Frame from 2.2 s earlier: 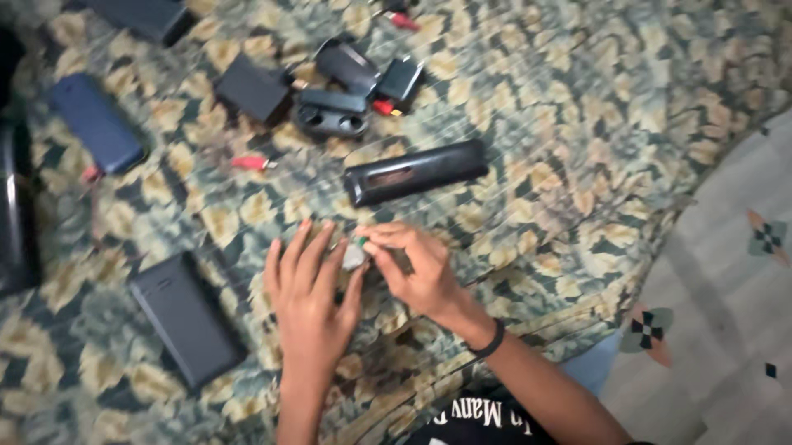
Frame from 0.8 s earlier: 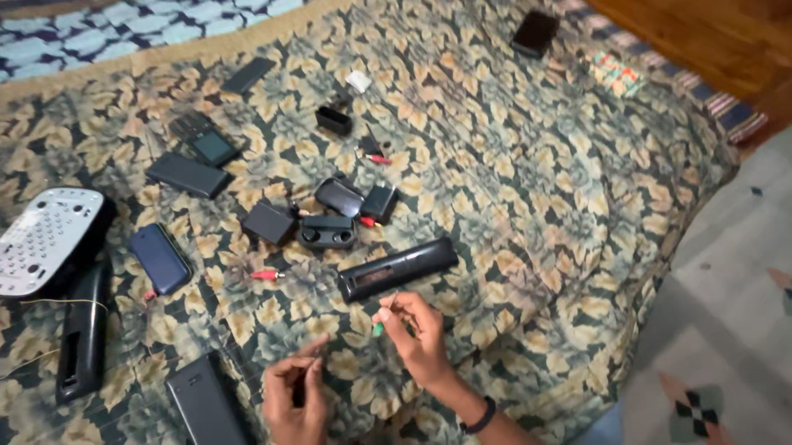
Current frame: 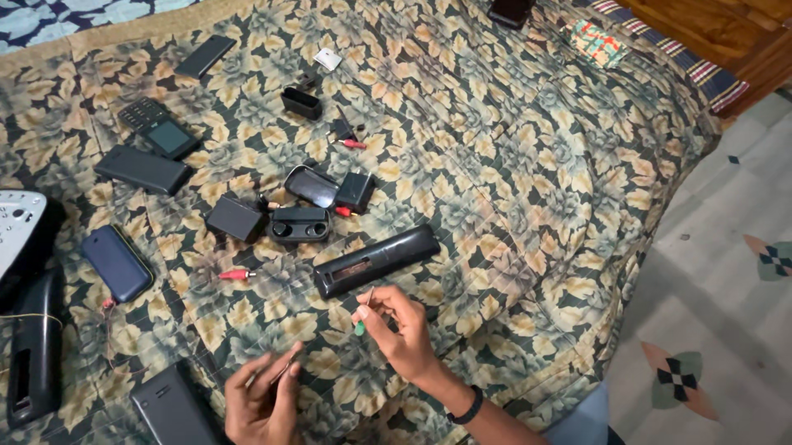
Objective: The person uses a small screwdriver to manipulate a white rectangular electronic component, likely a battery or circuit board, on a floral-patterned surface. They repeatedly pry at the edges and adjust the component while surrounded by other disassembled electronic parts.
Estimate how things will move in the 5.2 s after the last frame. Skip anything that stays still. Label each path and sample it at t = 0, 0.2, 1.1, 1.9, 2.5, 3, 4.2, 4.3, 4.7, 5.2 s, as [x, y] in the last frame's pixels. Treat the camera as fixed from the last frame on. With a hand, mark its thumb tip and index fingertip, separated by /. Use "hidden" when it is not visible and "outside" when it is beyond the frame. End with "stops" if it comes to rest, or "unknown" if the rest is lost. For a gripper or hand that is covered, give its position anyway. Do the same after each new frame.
small green-handled screwdriver: [366, 311] [365, 313] [359, 320] [357, 317] [359, 321] [362, 306] [355, 309] [353, 307] [354, 308] [342, 327]
small silver-white rectangular plate: [290, 362] [318, 363] hidden [291, 374] [284, 365] [271, 366] [262, 357] [270, 353] [285, 353] [300, 354]
left hand: [290, 368]/[267, 357] [296, 366]/[286, 347] [321, 370]/[306, 363] [281, 383]/[276, 375] [271, 356]/[262, 348] [253, 352]/[247, 348] [259, 375]/[249, 333] [267, 372]/[253, 338] [279, 370]/[272, 343] [298, 383]/[292, 344]

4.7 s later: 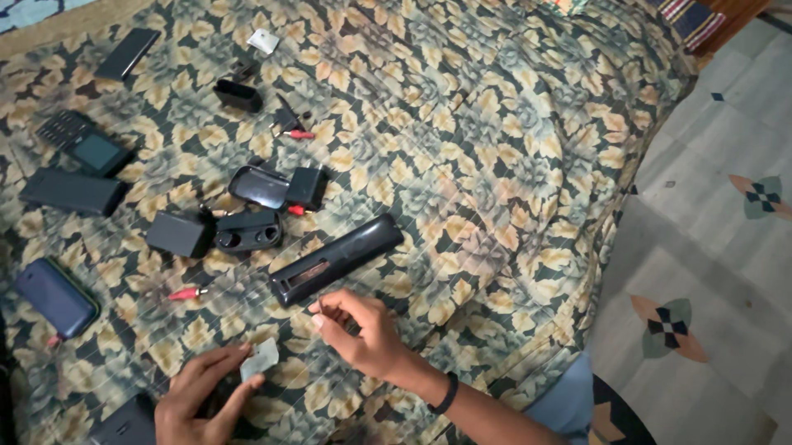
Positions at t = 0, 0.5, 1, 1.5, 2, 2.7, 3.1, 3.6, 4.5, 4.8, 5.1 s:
small green-handled screwdriver: [321, 309] [311, 329] [301, 349] [305, 349] [309, 349] [317, 345] hidden hidden [314, 344] [287, 341] [301, 349]
small silver-white rectangular plate: [259, 360] [269, 363] [270, 363] [283, 348] [279, 355] [276, 356] [283, 347] [274, 350] [249, 359] stops
left hand: [254, 378]/[242, 352] [271, 394]/[259, 355] [267, 385]/[256, 348] [278, 377]/[259, 326] [277, 376]/[261, 341] [278, 370]/[258, 338] [277, 351]/[262, 318] [330, 314]/[317, 279] [259, 381]/[240, 349] stops
right hand: [313, 316]/[312, 306] [315, 308]/[310, 296] [301, 346]/[293, 331] [299, 352]/[297, 344] [303, 354]/[299, 343] [321, 350]/[315, 340] [428, 363]/[413, 358] outside [315, 347]/[309, 341] [284, 344]/[281, 339] [289, 353]/[290, 347]

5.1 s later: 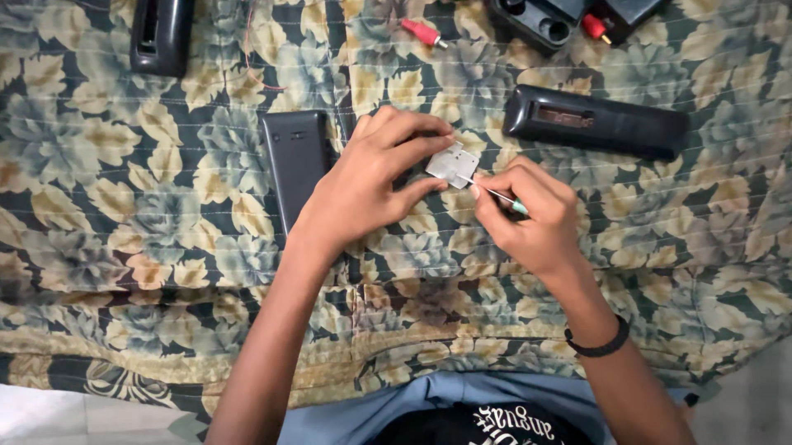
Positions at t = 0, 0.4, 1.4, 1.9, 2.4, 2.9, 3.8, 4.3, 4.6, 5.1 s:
small silver-white rectangular plate: [453, 164] [452, 166] [447, 171] [445, 172] [459, 170] [458, 176] [454, 174] [446, 166] [451, 154] [462, 179]
left hand: [441, 188]/[448, 143] [442, 186]/[452, 147] [437, 190]/[450, 146] [433, 187]/[445, 145] [440, 190]/[451, 144] [445, 212]/[462, 172] [412, 156]/[432, 145] [424, 162]/[432, 116] [431, 154]/[440, 125] [437, 184]/[448, 159]
right hand: [478, 186]/[487, 183] [468, 182]/[485, 188] [469, 185]/[485, 193] [475, 185]/[484, 190] [481, 194]/[490, 192] [477, 197]/[482, 191] [500, 180]/[496, 174] outside outside [779, 340]/[780, 325]

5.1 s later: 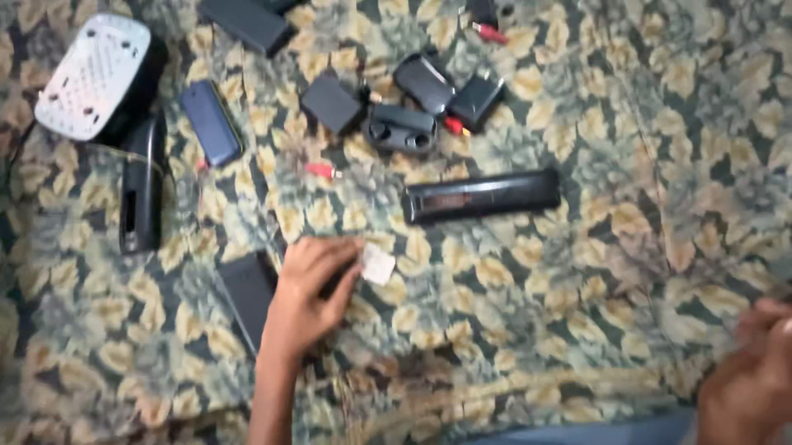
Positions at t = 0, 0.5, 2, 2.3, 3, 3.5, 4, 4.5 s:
small green-handled screwdriver: hidden hidden hidden hidden hidden [442, 254] [399, 256] [397, 257]
small silver-white rectangular plate: [376, 263] [383, 257] [359, 218] [361, 223] [370, 259] [357, 263] [366, 257] [379, 245]
left hand: [357, 274]/[357, 252] [377, 274]/[375, 237] [356, 240]/[347, 209] [358, 242]/[347, 224] [338, 276]/[356, 261] [347, 263]/[349, 238] [374, 277]/[360, 232] [376, 258]/[374, 226]
right hand: [779, 320]/[771, 303] [709, 280]/[707, 263] [456, 245]/[452, 236] [454, 248]/[451, 238] [455, 259]/[454, 250] [445, 255]/[440, 246] [390, 253]/[390, 246] [403, 247]/[401, 238]

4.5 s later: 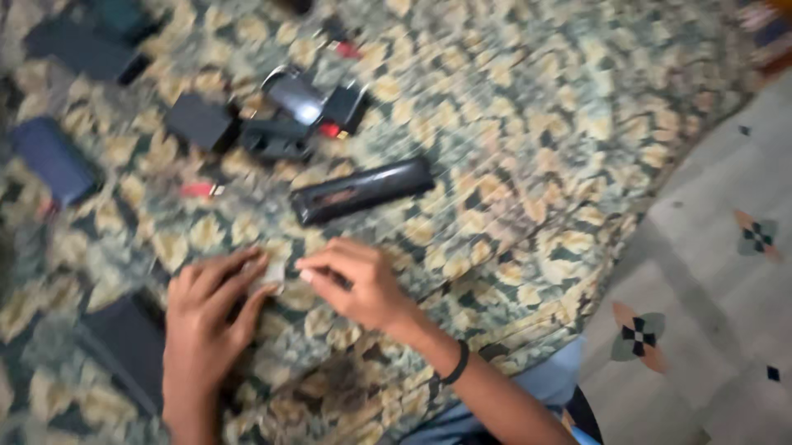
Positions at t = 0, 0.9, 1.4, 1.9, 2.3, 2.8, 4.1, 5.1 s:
small green-handled screwdriver: [294, 283] [291, 284] [297, 292] [302, 293] [295, 288] [308, 291] [309, 291] [300, 291]
small silver-white rectangular plate: [271, 274] [256, 285] [253, 286] [257, 284] [255, 282] [259, 281] [257, 285] [254, 284]
left hand: [271, 290]/[262, 256] [266, 301]/[248, 258] stops
right hand: [299, 271]/[295, 263] [293, 281]/[283, 279] [293, 290]/[286, 288] [288, 293]/[287, 289] [284, 290]/[282, 285] [293, 287]/[296, 289] [293, 288]/[292, 287] [286, 287]/[289, 286]

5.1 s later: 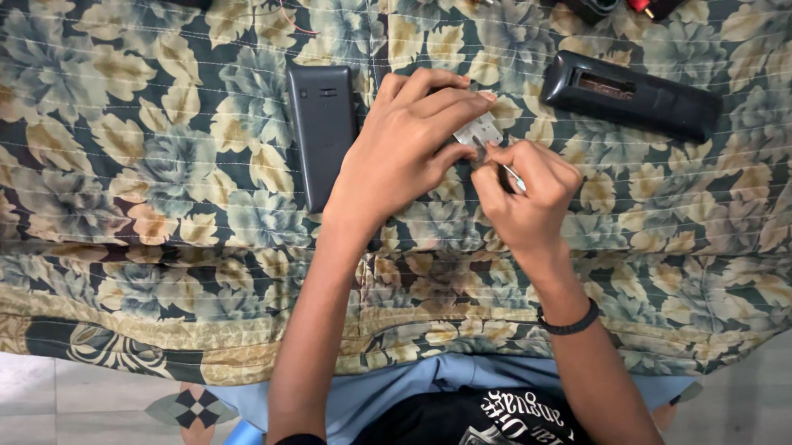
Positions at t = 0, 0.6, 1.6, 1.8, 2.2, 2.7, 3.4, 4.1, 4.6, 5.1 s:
small green-handled screwdriver: [506, 168] [504, 164] [528, 143] [522, 143] [517, 147] [519, 157] [514, 149] [516, 147] [525, 139] [525, 140]
small silver-white rectangular plate: [478, 130] [480, 132] [481, 137] [483, 137] [484, 140] [489, 135] [481, 141] [490, 143] [490, 142] [482, 140]
left hand: [476, 153]/[490, 100] [476, 155]/[491, 100] [489, 163]/[489, 101] [489, 157]/[488, 101] [481, 156]/[481, 115] [478, 157]/[471, 145] [450, 127]/[467, 120] [471, 152]/[481, 131] [472, 155]/[485, 128] [471, 148]/[465, 128]
right hand: [492, 154]/[499, 156] [488, 149]/[497, 154] [519, 139]/[524, 134] [520, 143]/[518, 138] [514, 147]/[515, 140] [501, 153]/[504, 146] [510, 144]/[514, 141] [513, 142]/[514, 139] [522, 135]/[521, 132] [524, 134]/[519, 131]

